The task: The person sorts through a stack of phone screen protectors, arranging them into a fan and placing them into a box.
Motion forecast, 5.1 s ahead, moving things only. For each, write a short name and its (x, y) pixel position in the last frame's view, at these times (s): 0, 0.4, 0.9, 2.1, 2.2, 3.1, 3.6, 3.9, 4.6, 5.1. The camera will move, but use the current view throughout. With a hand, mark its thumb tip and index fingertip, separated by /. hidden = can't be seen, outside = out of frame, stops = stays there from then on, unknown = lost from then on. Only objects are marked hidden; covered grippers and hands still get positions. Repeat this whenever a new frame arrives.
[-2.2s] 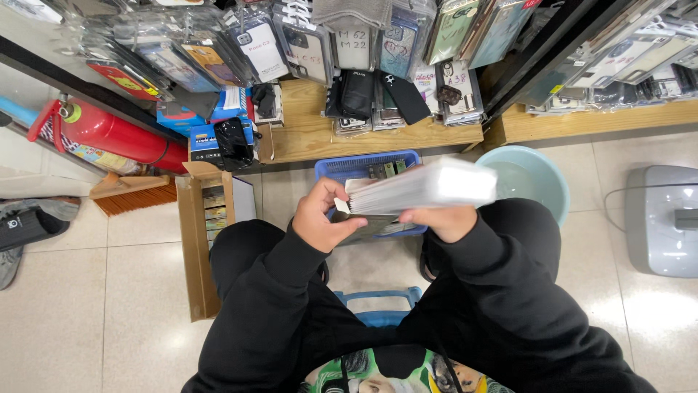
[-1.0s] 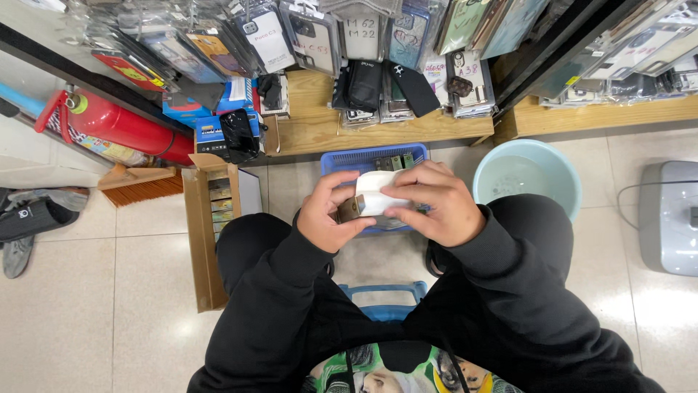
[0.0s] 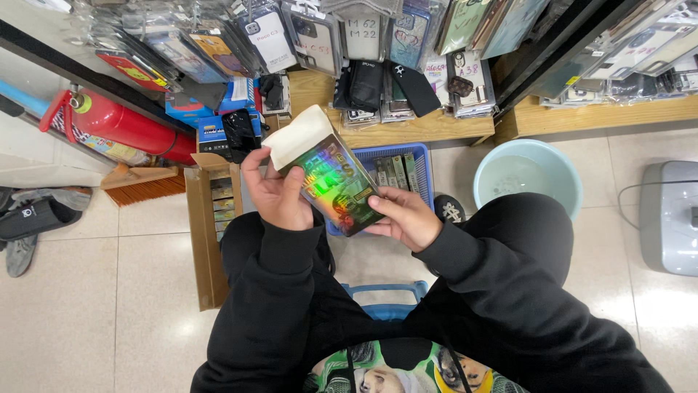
green holographic screen protector box: (332, 182) (320, 159) (329, 166) (383, 228) (384, 228) (385, 227) (385, 199) (316, 181) (333, 182) (356, 204)
gray cleaning cloth: (360, 5) (360, 5) (360, 5) (360, 5) (360, 5) (360, 5) (360, 5) (360, 5) (399, 67) (391, 153)
left hand: (298, 166)/(264, 154) (296, 151)/(247, 149) (300, 159)/(289, 137) (355, 205)/(369, 190) (365, 196)/(367, 190) (384, 194)/(368, 204) (407, 204)/(360, 144) (302, 166)/(311, 135) (299, 155)/(334, 127) (317, 186)/(336, 173)
right hand: (367, 198)/(360, 193) (376, 198)/(386, 160) (362, 220)/(362, 203) (406, 199)/(405, 174) (407, 200)/(399, 184) (397, 189)/(390, 187) (372, 156)/(381, 147) (377, 38)/(378, 56) (414, 46)/(414, 36) (389, 146)/(400, 126)

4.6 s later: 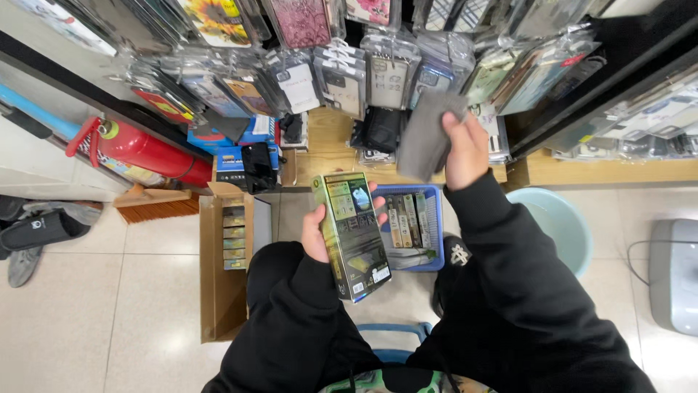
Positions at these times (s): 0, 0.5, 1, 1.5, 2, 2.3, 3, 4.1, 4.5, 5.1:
green holographic screen protector box: (353, 235) (370, 248) (359, 243) (377, 270) (361, 239) (379, 270) (342, 225) (401, 285) (375, 245) (304, 205)
gray cleaning cloth: (429, 134) (418, 221) (410, 195) (373, 234) (371, 273) (393, 240) (382, 253) (439, 260) (444, 232) (403, 253)
left hand: (323, 207)/(357, 179) (332, 228)/(351, 214) (331, 218)/(358, 191) (324, 204)/(352, 182) (313, 204)/(350, 179) (332, 211)/(369, 192) (323, 183)/(317, 179) (408, 287)/(422, 249) (356, 227)/(342, 208) (284, 190)/(295, 174)
right hand: (442, 112)/(442, 100) (413, 206)/(426, 189) (434, 185)/(435, 180) (361, 290)/(355, 213) (365, 326)/(346, 266) (380, 273)/(372, 217) (403, 283)/(391, 228) (437, 298)/(395, 254) (454, 199)/(406, 186) (419, 243)/(416, 222)

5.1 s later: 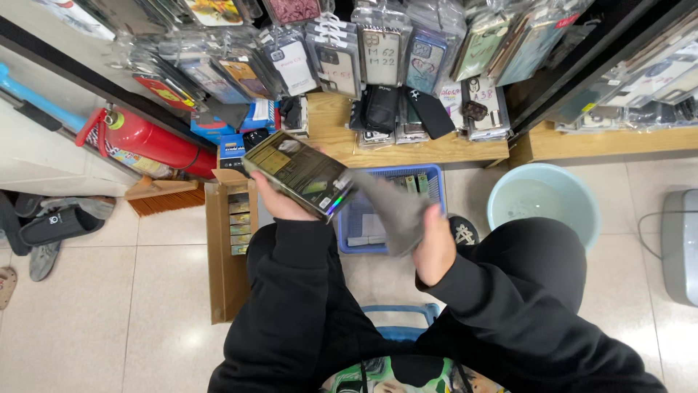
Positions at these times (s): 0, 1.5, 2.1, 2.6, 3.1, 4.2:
green holographic screen protector box: (300, 176) (320, 184) (313, 183) (394, 223) (307, 179) (346, 197)
gray cleaning cloth: (393, 211) (415, 198) (372, 235) (427, 171) (374, 224) (364, 264)
left hand: (279, 158)/(291, 148) (291, 170)/(307, 156) (298, 176)/(301, 161) (402, 211)/(375, 169) (270, 174)/(288, 157) (330, 190)/(327, 157)
right hand: (410, 203)/(409, 187) (431, 198)/(416, 179) (387, 282)/(363, 237) (421, 200)/(432, 144) (385, 234)/(368, 201) (371, 309)/(337, 268)

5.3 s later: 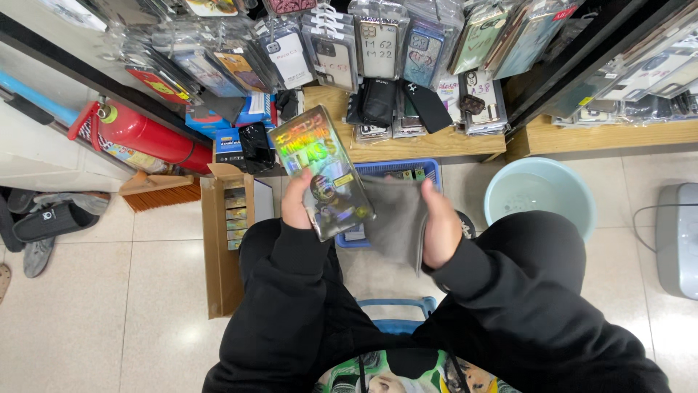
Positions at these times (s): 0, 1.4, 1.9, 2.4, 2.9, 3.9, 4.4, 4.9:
green holographic screen protector box: (323, 172) (386, 227) (298, 169) (317, 175) (336, 192) (328, 183) (255, 180) (271, 171)
gray cleaning cloth: (395, 222) (392, 175) (357, 229) (381, 220) (389, 220) (432, 157) (407, 156) (377, 30)
left hand: (309, 167)/(323, 160) (337, 178)/(383, 166) (259, 168)/(286, 140) (328, 214)/(304, 171) (363, 217)/(331, 177) (321, 205)/(291, 162) (232, 178)/(253, 151) (265, 173)/(269, 145)
right hand: (416, 174)/(380, 176) (375, 215)/(379, 153) (381, 254)/(342, 223) (392, 192)/(365, 178) (387, 188)/(361, 184) (479, 131)/(436, 123) (427, 135)/(419, 133) (399, 35)/(405, 38)

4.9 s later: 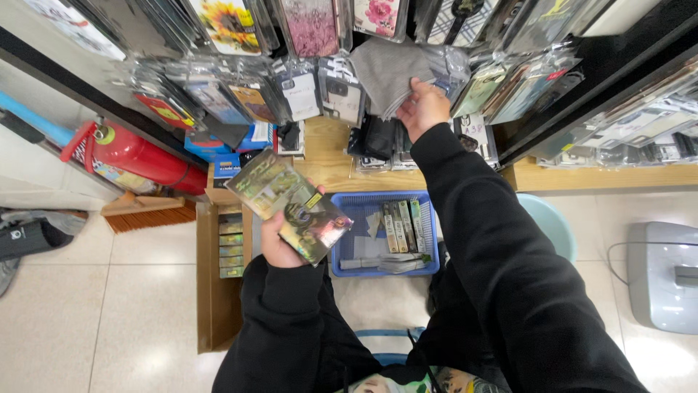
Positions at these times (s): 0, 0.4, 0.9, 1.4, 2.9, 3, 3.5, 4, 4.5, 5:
green holographic screen protector box: (289, 205) (336, 195) (317, 279) (186, 321) (232, 277) stops
second holographic screen protector box: (389, 230) (389, 230) (389, 230) (389, 230) (389, 230) (389, 230) (389, 230) (389, 230) (385, 218) (406, 195)
left hand: (285, 208)/(286, 178) (345, 213)/(324, 186) (316, 286)/(283, 268) (193, 316)/(170, 319) (235, 281)/(235, 289) (224, 271)/(215, 265) (418, 197)/(407, 192) (397, 241)/(375, 236) (390, 236)/(379, 233) (395, 205)/(390, 202)
right hand: (411, 80)/(415, 82) (378, 189)/(369, 172) (381, 259)/(378, 204) (395, 250)/(385, 241) (490, 206)/(487, 220) (539, 213)/(527, 242) (511, 278)/(522, 257) (526, 269)/(531, 251) (528, 271)/(534, 256) (487, 177)/(495, 158)

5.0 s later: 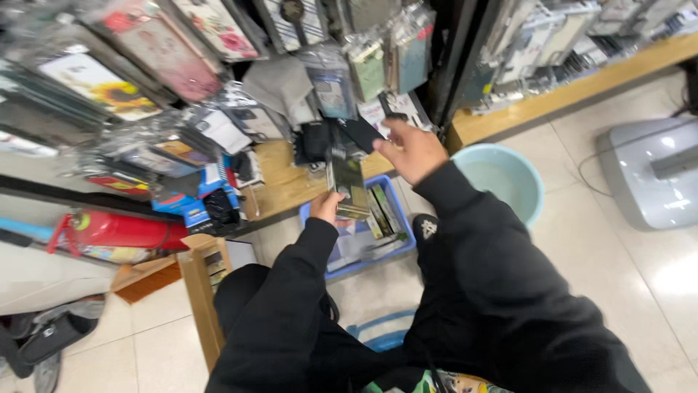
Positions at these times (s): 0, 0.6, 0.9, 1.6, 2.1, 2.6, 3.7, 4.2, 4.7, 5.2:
gray cleaning cloth: (279, 86) (279, 86) (279, 86) (279, 86) (278, 84) (323, 112) (273, 211) (307, 136) (325, 181) (289, 167)
second holographic screen protector box: (347, 183) (308, 162) (300, 155) (285, 189) (250, 200) (261, 180) (253, 183) (316, 203) (258, 182) (301, 206)
left hand: (342, 196)/(341, 195) (318, 201)/(313, 179) (268, 177)/(299, 178) (297, 201)/(277, 174) (245, 207)/(239, 188) (267, 189)/(259, 167) (251, 184)/(283, 170) (307, 195)/(315, 171) (232, 182)/(259, 167) (291, 192)/(298, 171)
right hand: (376, 143)/(383, 124) (321, 173)/(322, 161) (322, 174)/(327, 153) (306, 191)/(299, 179) (291, 88)/(306, 100) (321, 127)/(320, 114) (291, 263)/(263, 228) (328, 120)/(296, 123) (351, 208)/(339, 188) (295, 193)/(283, 151)

